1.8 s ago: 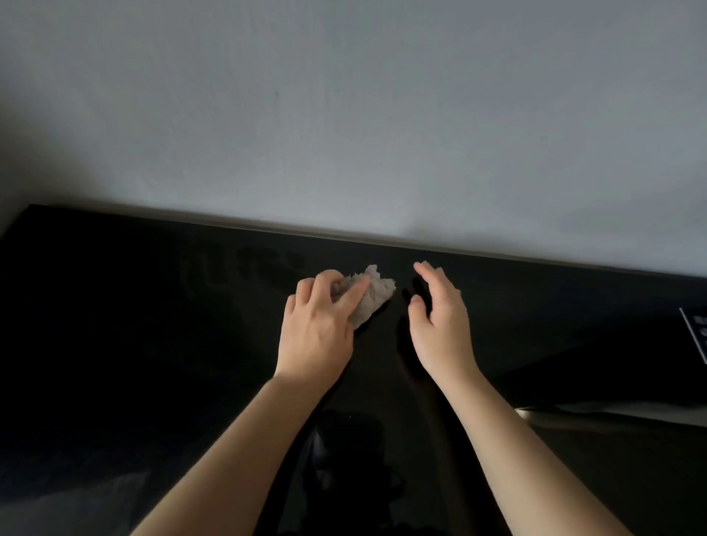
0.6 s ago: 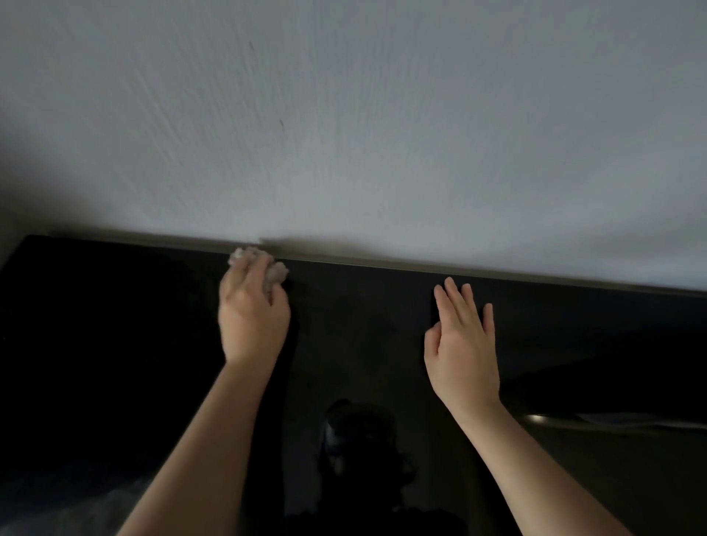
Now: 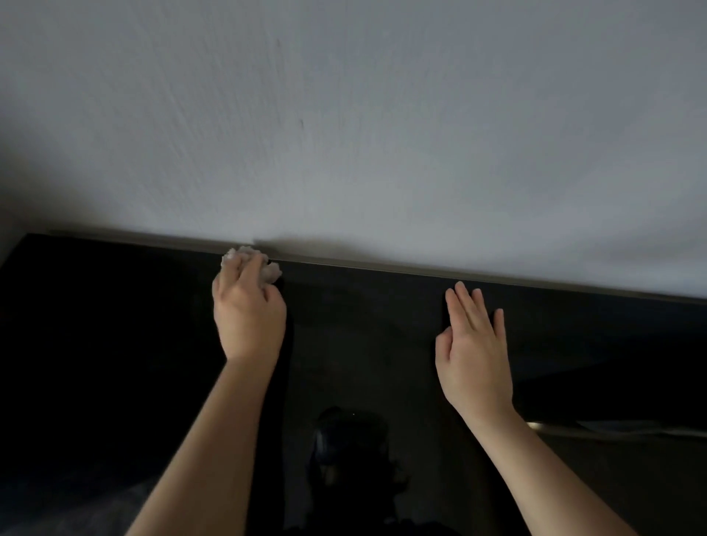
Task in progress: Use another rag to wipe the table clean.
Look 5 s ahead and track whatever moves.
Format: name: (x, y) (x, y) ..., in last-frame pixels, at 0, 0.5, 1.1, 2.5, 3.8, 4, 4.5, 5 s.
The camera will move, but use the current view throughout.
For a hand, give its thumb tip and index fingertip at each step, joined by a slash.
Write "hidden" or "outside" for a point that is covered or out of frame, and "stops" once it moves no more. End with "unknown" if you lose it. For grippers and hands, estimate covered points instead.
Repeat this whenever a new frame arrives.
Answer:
light gray rag: (252, 269) (332, 275) (378, 344) (386, 483) outside outside outside outside
left hand: (260, 289)/(260, 262) (333, 301)/(341, 267) (366, 381)/(389, 335) (375, 519)/(395, 473) outside outside outside outside
right hand: (450, 327)/(452, 292) (454, 327)/(454, 293) (457, 329)/(455, 292) (465, 462)/(474, 413) outside outside outside outside

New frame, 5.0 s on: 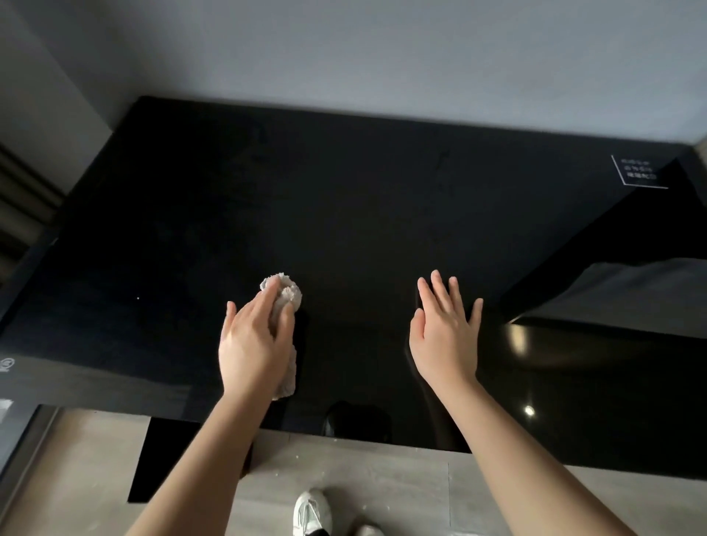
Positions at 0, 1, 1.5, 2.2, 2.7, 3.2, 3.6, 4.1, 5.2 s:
light gray rag: (283, 308) (365, 329) (342, 340) (295, 332) (207, 315) (162, 289) (208, 285) (262, 273) (209, 199)
left hand: (284, 303)/(283, 281) (376, 356)/(376, 326) (341, 371)/(349, 340) (290, 363)/(303, 331) (201, 346)/(212, 315) (156, 315)/(169, 287) (193, 311)/(212, 282) (253, 296)/(269, 272) (206, 218)/(213, 196)
right hand: (420, 312)/(423, 280) (420, 313)/(422, 279) (417, 312)/(422, 276) (360, 306)/(370, 268) (333, 313)/(344, 281) (335, 311)/(346, 280) (308, 277)/(324, 246) (311, 280)/(324, 248) (329, 220)/(342, 194)

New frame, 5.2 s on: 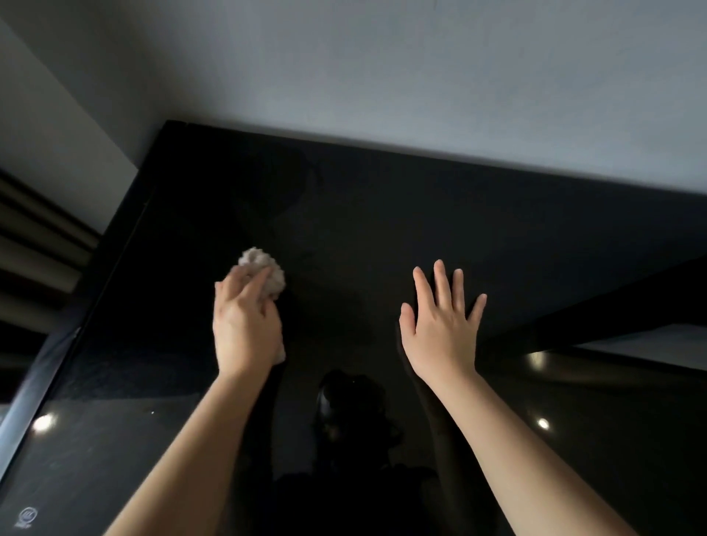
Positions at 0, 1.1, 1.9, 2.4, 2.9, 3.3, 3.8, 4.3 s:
light gray rag: (263, 280) (344, 233) (330, 162) (344, 154) (366, 156) (326, 148) (391, 173) (331, 216)
left hand: (260, 304)/(267, 274) (333, 255)/(347, 236) (319, 177)/(331, 160) (340, 169)/(349, 156) (362, 169)/(373, 161) (324, 165)/(327, 146) (379, 189)/(394, 178) (317, 238)/(334, 216)
right hand: (407, 306)/(421, 271) (410, 231)/(415, 214) (400, 182)/(399, 161) (396, 180)/(398, 159) (404, 182)/(404, 150) (424, 182)/(422, 154) (460, 200)/(465, 174) (398, 204)/(405, 177)

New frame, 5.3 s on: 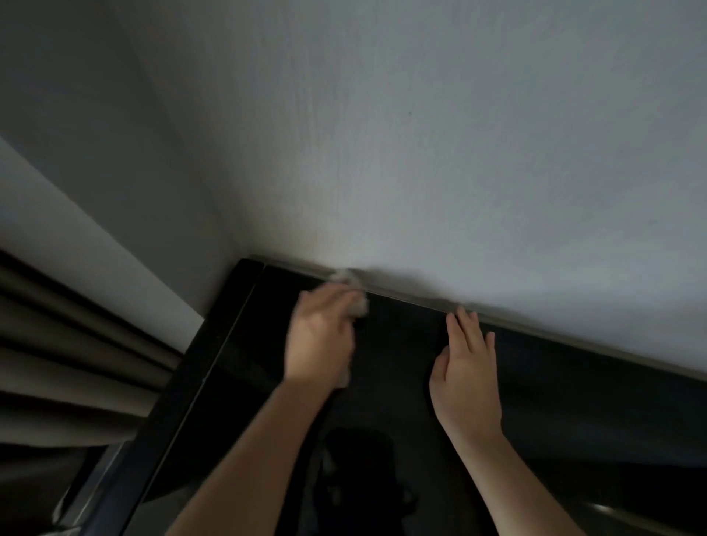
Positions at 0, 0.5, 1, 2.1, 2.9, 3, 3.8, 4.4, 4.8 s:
light gray rag: (347, 298) (378, 302) (419, 335) (268, 381) outside outside outside outside (261, 429)
left hand: (334, 318)/(354, 297) (375, 324)/(385, 300) (409, 359)/(426, 329) (264, 406)/(277, 370) outside outside outside/(133, 520) outside/(98, 513) (118, 489)/(123, 431)
right hand: (445, 351)/(452, 313) (489, 357)/(503, 311) (504, 382)/(525, 344) (470, 392)/(474, 351) outside/(527, 507) outside/(528, 505) outside outside (273, 460)/(266, 415)

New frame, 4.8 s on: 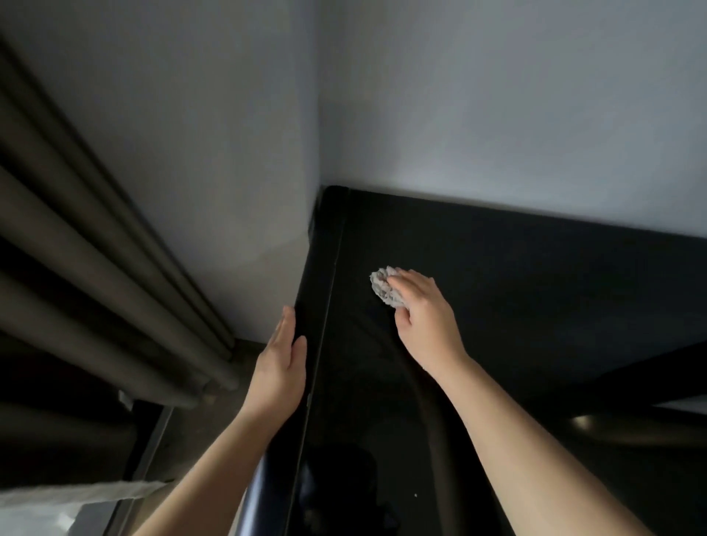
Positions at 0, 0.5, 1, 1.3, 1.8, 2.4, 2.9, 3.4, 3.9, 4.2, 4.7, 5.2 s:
light gray rag: (390, 288) (345, 324) (366, 336) (464, 313) (542, 364) (568, 402) (357, 398) outside outside outside outside (332, 427)
left hand: (299, 334)/(286, 300) (298, 335)/(289, 304) (311, 375)/(292, 333) (310, 377)/(294, 336) (311, 404)/(298, 359) (301, 444)/(292, 394) (272, 471)/(278, 414) outside/(261, 470) (277, 535)/(264, 473) outside/(261, 479) outside/(257, 477) outside/(256, 478)
right hand: (404, 308)/(392, 278) (360, 345)/(333, 324) (384, 361)/(358, 335) (474, 337)/(461, 304) (543, 389)/(539, 352) (572, 429)/(561, 386) (377, 421)/(343, 401) outside outside outside outside (347, 451)/(328, 416)

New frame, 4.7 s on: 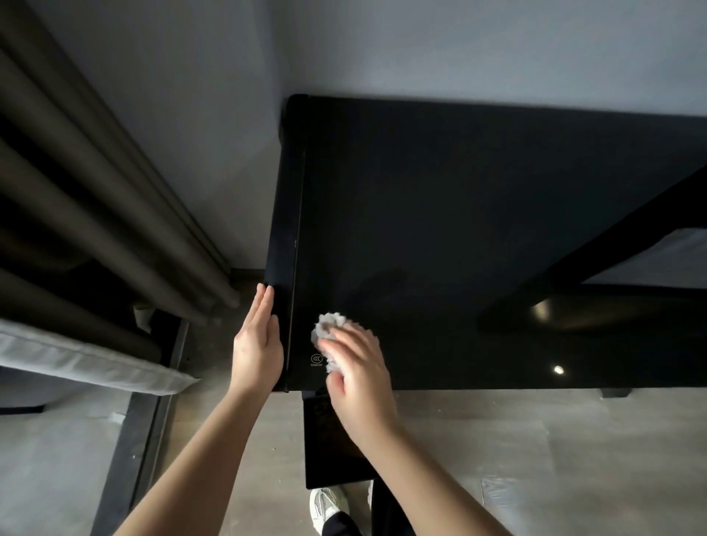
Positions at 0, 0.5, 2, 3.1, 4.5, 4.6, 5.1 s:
light gray rag: (331, 340) (315, 256) (492, 279) (329, 334) (434, 194) (400, 219) (367, 314)
left hand: (269, 317)/(268, 286) (267, 317)/(267, 285) (272, 324)/(267, 287) (268, 320)/(267, 288) (349, 246)/(330, 225) (346, 246)/(329, 225) (313, 295)/(323, 281)
right hand: (342, 365)/(321, 339) (327, 270)/(311, 249) (495, 296)/(491, 267) (348, 357)/(325, 328) (446, 205)/(424, 189) (413, 233)/(389, 218) (366, 290)/(358, 266)

